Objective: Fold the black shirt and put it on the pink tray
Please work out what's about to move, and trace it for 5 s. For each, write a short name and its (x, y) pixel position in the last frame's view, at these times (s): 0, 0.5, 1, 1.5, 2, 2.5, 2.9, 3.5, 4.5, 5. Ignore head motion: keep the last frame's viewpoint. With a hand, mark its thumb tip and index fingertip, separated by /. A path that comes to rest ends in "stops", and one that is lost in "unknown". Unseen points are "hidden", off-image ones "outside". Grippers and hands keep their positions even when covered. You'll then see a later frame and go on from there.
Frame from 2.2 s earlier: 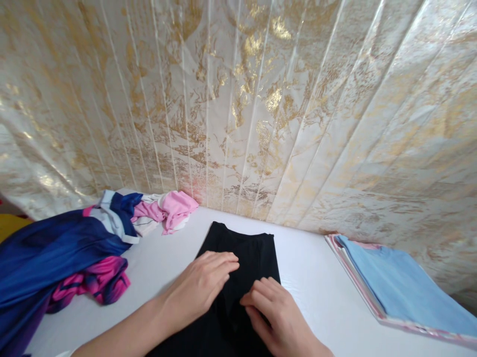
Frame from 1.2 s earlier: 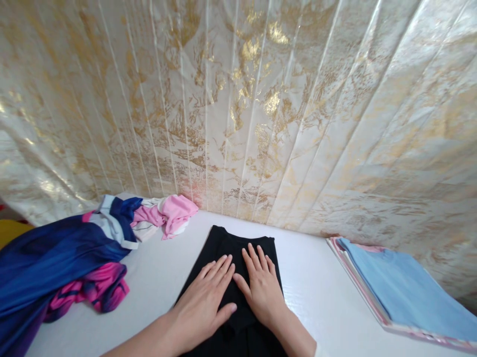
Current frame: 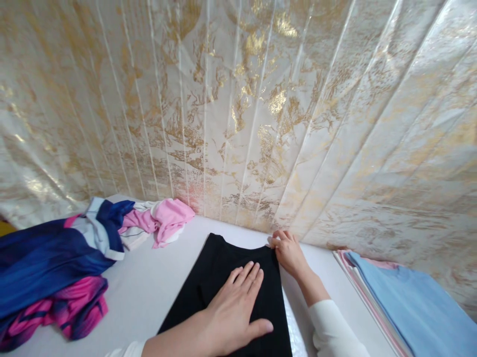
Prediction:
black shirt: (230, 299) (229, 300) (217, 312) (221, 320) (222, 322) (219, 321) (220, 319) (218, 317) (225, 310) (223, 310)
left hand: (274, 327)/(266, 274) (228, 272)/(235, 246) (207, 252)/(216, 244) (225, 297)/(225, 299) (192, 230)/(185, 245) (206, 279)/(203, 286) (213, 278)/(219, 281) (198, 254)/(195, 264) (200, 323)/(212, 320) (192, 331)/(205, 328)
right hand: (281, 247)/(272, 250) (250, 273)/(248, 255) (236, 294)/(232, 263) (245, 322)/(239, 284) (247, 323)/(233, 294) outside/(214, 316) outside/(209, 319) (229, 339)/(216, 311) (238, 344)/(220, 315) (222, 339)/(215, 334)

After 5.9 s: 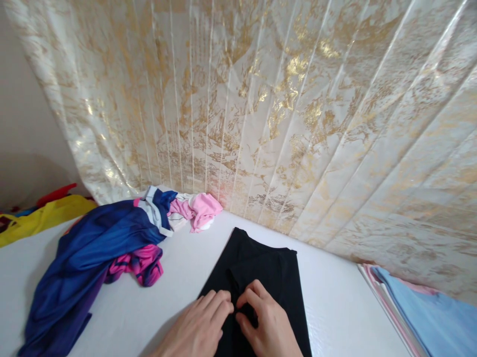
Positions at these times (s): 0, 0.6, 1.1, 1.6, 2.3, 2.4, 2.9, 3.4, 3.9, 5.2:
black shirt: (252, 293) (253, 309) (261, 327) (247, 322) (244, 330) (243, 331) (250, 298) (251, 298) (249, 298) (251, 287)
left hand: (211, 331)/(234, 313) (215, 332)/(239, 319) outside/(275, 340) outside/(277, 336) (247, 250)/(245, 234) (248, 246)/(245, 230) (238, 225)/(246, 216) (246, 218)/(248, 220) (251, 226)/(257, 225) outside/(306, 352)
right hand: (247, 316)/(238, 311) (275, 304)/(265, 290) (296, 335)/(277, 318) (263, 282)/(259, 266) (274, 271)/(286, 256) (275, 264)/(286, 251) (301, 250)/(291, 236) (294, 237)/(285, 234) (295, 235)/(286, 230) (292, 246)/(292, 246)

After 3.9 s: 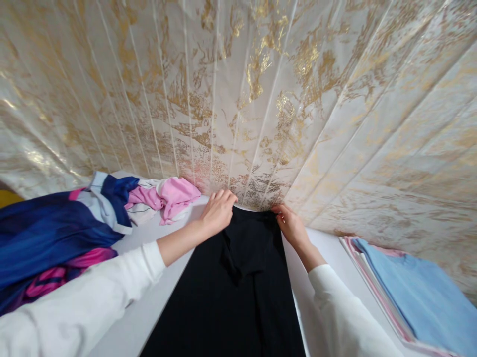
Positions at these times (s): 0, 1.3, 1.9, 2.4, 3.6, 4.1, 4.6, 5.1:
black shirt: (233, 288) (234, 277) (234, 280) (235, 279) (233, 293) (234, 283) (235, 306) (215, 353)
left hand: (232, 212)/(239, 210) (302, 342)/(292, 338) (309, 342)/(312, 351) (304, 346)/(314, 351) (200, 229)/(215, 218) (227, 213)/(228, 208) (217, 226)/(230, 217) outside
right hand: (280, 216)/(271, 211) (277, 227)/(277, 227) (284, 223)/(284, 228) (287, 226)/(289, 225) (203, 334)/(191, 313) unknown

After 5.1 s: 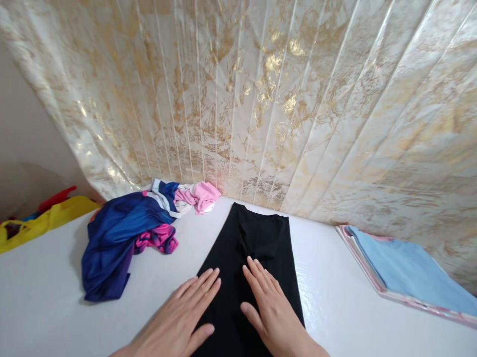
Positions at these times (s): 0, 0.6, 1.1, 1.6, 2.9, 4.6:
black shirt: (242, 280) (232, 328) (234, 320) (243, 288) (249, 297) (251, 295)
left hand: (210, 321)/(223, 283) outside outside/(204, 331) (252, 247)/(248, 231) (212, 295)/(226, 274) outside
right hand: (247, 303)/(242, 270) (227, 344)/(219, 298) (254, 312)/(251, 275) (268, 243)/(275, 229) outside (219, 352)/outside

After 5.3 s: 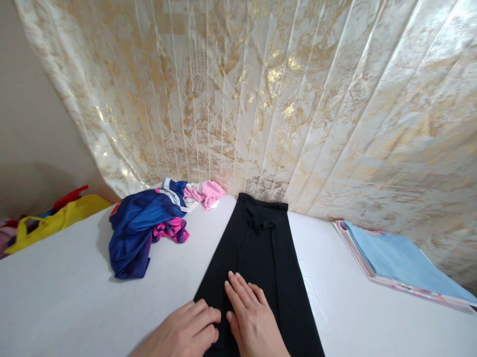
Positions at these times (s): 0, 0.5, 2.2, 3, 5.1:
left hand: (211, 338)/(216, 346) (237, 293)/(246, 264) outside (259, 299)/(278, 285) (212, 298)/(227, 268)
right hand: (232, 310)/(222, 286) (270, 293)/(269, 265) (285, 254)/(280, 238) (277, 265)/(277, 244) (278, 285)/(267, 267)

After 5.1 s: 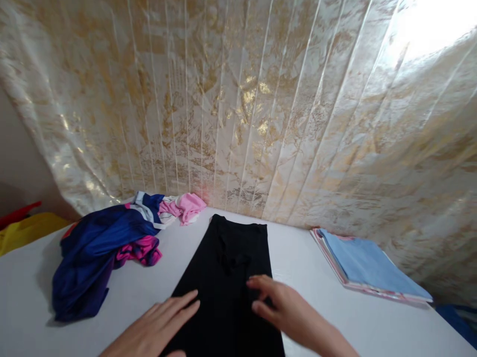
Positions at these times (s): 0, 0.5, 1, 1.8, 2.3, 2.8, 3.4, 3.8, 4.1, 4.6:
black shirt: (230, 288) (231, 268) (233, 262) (234, 260) (232, 260) (231, 261) (229, 262) (228, 254) (236, 252) (238, 255)
left hand: (182, 330)/(201, 291) (216, 217)/(221, 216) (220, 214)/(219, 216) (222, 217)/(220, 215) (218, 216)/(224, 217) (219, 219)/(222, 219) (219, 217)/(222, 218) (221, 226)/(229, 227) (216, 261)/(225, 259) (235, 259)/(252, 247)
right hand: (256, 304)/(245, 286) (267, 225)/(263, 225) (268, 226)/(266, 227) (261, 225)/(260, 224) (255, 220)/(251, 219) (237, 226)/(236, 228) (236, 229)/(235, 227) (242, 262)/(233, 253) (251, 246)/(244, 242) (262, 246)/(253, 240)

